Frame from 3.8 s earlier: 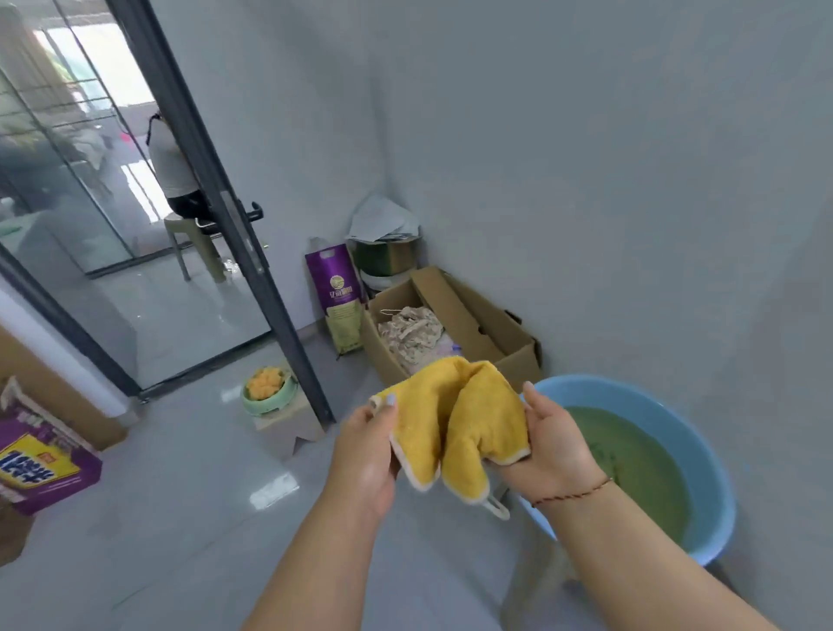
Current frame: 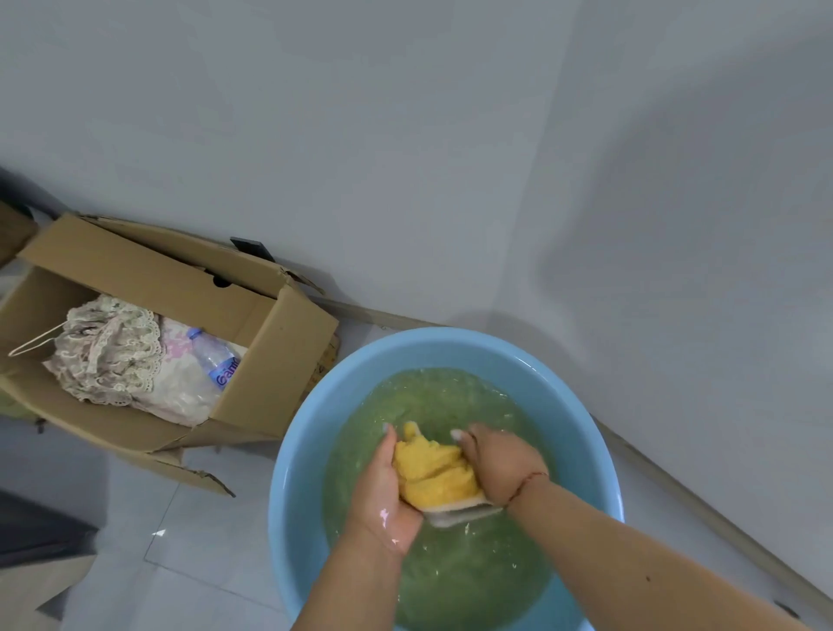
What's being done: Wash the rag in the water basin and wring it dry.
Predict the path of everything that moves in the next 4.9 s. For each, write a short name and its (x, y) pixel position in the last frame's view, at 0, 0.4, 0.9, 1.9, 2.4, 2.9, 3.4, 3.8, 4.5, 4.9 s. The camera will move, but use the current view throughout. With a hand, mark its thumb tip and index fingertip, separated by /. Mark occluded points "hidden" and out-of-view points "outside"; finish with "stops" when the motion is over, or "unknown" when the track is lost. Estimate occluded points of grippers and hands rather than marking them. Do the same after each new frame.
yellow rag with white trim: (436, 476) (442, 461) (444, 416) (445, 461) (456, 460) (458, 468) (465, 464) (475, 474) (465, 454) (456, 467)
left hand: (393, 423)/(421, 431) (423, 496)/(428, 426) (431, 409)/(440, 392) (447, 412)/(436, 414) (433, 390)/(442, 407) (485, 405)/(450, 424) (435, 419)/(429, 429) (421, 381)/(456, 404) (484, 384)/(470, 423) (442, 434)/(449, 440)
right hand: (456, 424)/(467, 446) (488, 492)/(474, 483) (457, 411)/(446, 398) (448, 492)/(450, 486) (435, 499)/(450, 498) (433, 517)/(461, 520) (472, 476)/(466, 438) (446, 504)/(451, 509) (451, 489)/(460, 486) (454, 487)/(447, 484)

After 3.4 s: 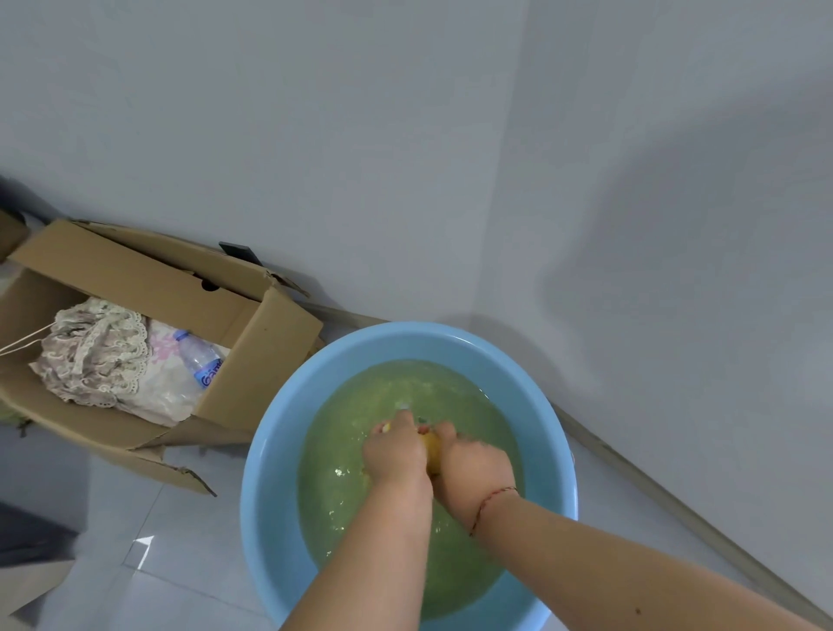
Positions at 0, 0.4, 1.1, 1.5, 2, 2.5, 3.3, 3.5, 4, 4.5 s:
yellow rag with white trim: (431, 450) (431, 449) (424, 432) (422, 452) (434, 435) (411, 411) hidden hidden hidden hidden
left hand: (404, 408)/(399, 418) (387, 368)/(422, 392) (444, 369)/(427, 402) (410, 422)/(415, 425) (445, 388)/(429, 429) (359, 397)/(392, 350) unknown
right hand: (436, 460)/(433, 425) (401, 475)/(408, 482) (411, 466)/(417, 461) (419, 471)/(414, 469) (429, 455)/(438, 431) (421, 425)/(432, 403) unknown

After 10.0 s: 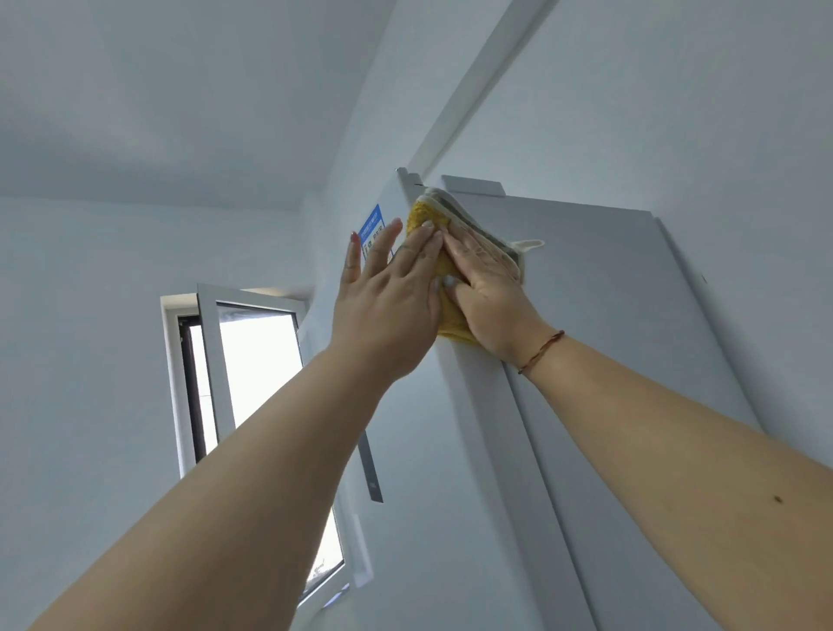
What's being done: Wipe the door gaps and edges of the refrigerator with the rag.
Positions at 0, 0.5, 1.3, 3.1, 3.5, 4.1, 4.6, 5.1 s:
yellow rag with white trim: (452, 269) (485, 367) (509, 430) outside outside outside outside outside
left hand: (435, 272)/(435, 225) (482, 387)/(459, 335) (515, 474)/(489, 391) outside outside outside outside outside
right hand: (445, 271)/(440, 226) (488, 362)/(472, 319) (511, 454)/(504, 391) outside outside outside outside outside

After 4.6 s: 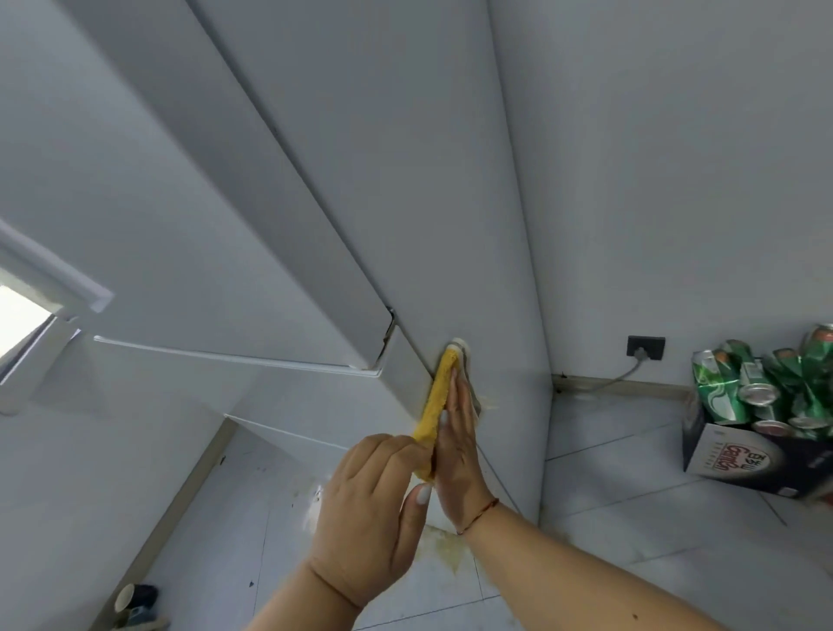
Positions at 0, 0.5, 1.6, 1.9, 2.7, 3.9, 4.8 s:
yellow rag with white trim: (441, 397) (455, 463) (526, 439) (545, 496) (573, 528) (602, 406) (567, 527)
left hand: (424, 470)/(431, 452) (421, 468)/(431, 467) (426, 433)/(484, 436) (477, 457)/(491, 451) (549, 474)/(531, 473) (617, 369)/(600, 371) (573, 557)/(545, 534)
right hand: (442, 405)/(456, 363) (477, 406)/(469, 423) (599, 356)/(517, 365) (584, 387)/(578, 395) (545, 470)/(538, 501) (603, 360)/(595, 408) (591, 523)/(555, 478)

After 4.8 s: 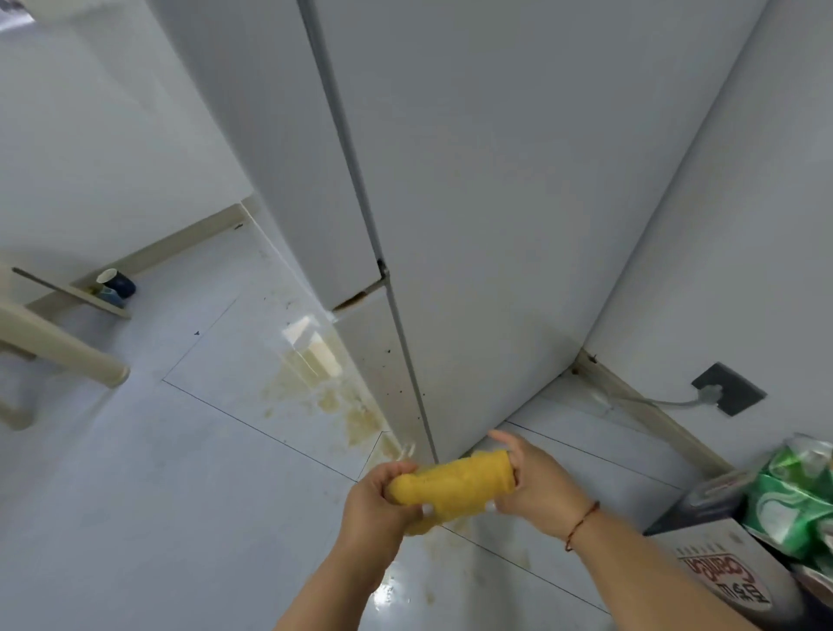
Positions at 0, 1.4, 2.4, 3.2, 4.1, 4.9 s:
yellow rag with white trim: (453, 487) (440, 505) (432, 475) (407, 433) (345, 363) (436, 481)
left hand: (431, 518)/(421, 473) (425, 503)/(433, 501) (421, 487)/(431, 473) (371, 415)/(410, 407) (216, 318)/(355, 331) (437, 531)/(455, 401)
right hand: (485, 504)/(486, 431) (452, 490)/(448, 492) (474, 438)/(437, 446) (474, 378)/(403, 386) (497, 277)/(328, 289) (452, 494)/(429, 421)

